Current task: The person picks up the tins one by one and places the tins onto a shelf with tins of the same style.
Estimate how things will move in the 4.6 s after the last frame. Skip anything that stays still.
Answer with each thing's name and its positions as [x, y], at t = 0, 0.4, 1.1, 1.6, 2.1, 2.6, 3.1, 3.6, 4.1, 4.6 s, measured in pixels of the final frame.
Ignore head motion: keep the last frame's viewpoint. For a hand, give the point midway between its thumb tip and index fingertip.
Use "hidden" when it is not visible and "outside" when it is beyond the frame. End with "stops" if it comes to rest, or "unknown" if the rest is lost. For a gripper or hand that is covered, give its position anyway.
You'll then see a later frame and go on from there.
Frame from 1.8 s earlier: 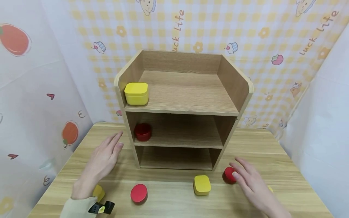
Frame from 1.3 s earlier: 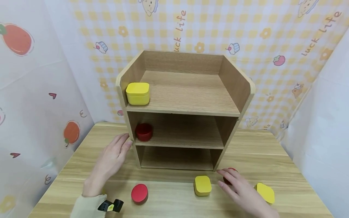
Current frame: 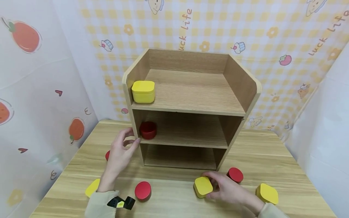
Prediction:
yellow square tin: [203, 187] [203, 187] [203, 190] [203, 186] [196, 182] [186, 150] [177, 112] [174, 93] stops
right hand: [202, 188] [201, 189] [202, 191] [202, 187] [196, 182] [184, 152] [175, 113] [171, 95] [175, 92] [173, 92]

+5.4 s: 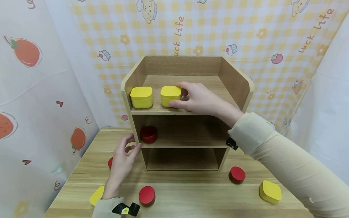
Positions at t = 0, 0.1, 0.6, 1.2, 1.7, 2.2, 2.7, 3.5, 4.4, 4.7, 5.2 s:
right hand: [168, 96] [168, 96] [167, 90] [177, 90] [206, 112] [242, 142] [261, 163] [272, 183] [268, 191] [270, 192] [265, 189]

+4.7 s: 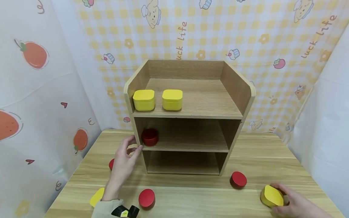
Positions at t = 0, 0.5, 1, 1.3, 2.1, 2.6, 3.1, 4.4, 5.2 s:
yellow square tin: [272, 197] [269, 194] [259, 178] [252, 173] [226, 144] [213, 118] [206, 106] [201, 99] [201, 101]
right hand: [272, 198] [267, 195] [257, 181] [249, 176] [224, 146] [210, 117] [203, 105] [198, 97] [196, 93]

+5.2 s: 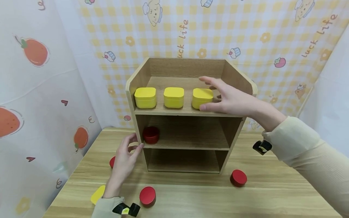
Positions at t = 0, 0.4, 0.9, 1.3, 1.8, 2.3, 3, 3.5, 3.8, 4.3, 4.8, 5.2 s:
left hand: [138, 141] [139, 141] [139, 140] [139, 140] [139, 140] [139, 141] [138, 141] [127, 143] [116, 157] [105, 183] [99, 191] [100, 195]
right hand: [198, 91] [198, 88] [219, 93] [235, 115] [248, 132] [237, 141] [231, 142] stops

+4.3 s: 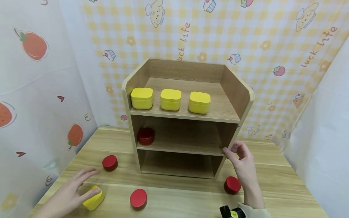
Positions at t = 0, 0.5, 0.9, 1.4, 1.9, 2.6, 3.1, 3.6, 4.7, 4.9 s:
yellow square tin: [93, 198] [93, 198] [92, 196] [93, 196] [92, 195] [113, 184] [147, 171] [181, 155] [231, 116] [236, 105]
left hand: [97, 183] [90, 191] [91, 195] [91, 197] [91, 196] [112, 186] [145, 172] [180, 156] [230, 115] [235, 104]

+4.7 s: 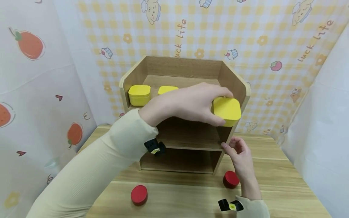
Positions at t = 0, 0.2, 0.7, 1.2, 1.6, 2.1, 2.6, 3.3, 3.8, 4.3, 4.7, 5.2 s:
yellow square tin: [227, 111] [231, 101] [231, 95] [230, 98] [228, 101] stops
left hand: [227, 110] [231, 99] [232, 92] [230, 94] [229, 97] [230, 96] [238, 90] [224, 87] [187, 95] [133, 119] [112, 140] [106, 149]

